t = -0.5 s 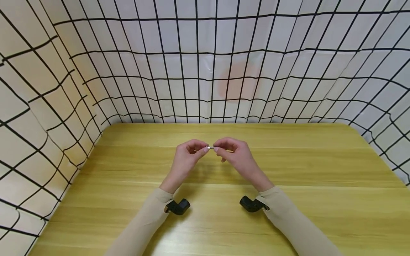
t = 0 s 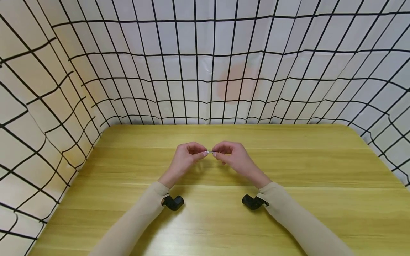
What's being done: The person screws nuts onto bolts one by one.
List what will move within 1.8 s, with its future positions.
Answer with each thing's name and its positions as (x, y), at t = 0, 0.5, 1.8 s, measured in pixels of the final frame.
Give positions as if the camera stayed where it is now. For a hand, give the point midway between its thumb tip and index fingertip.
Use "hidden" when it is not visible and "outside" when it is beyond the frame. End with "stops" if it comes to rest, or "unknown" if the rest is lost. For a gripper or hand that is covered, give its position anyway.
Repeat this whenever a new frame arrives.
small metal bolt with nut: (210, 152) (209, 156) (209, 161)
left hand: (215, 151) (215, 156) (215, 161)

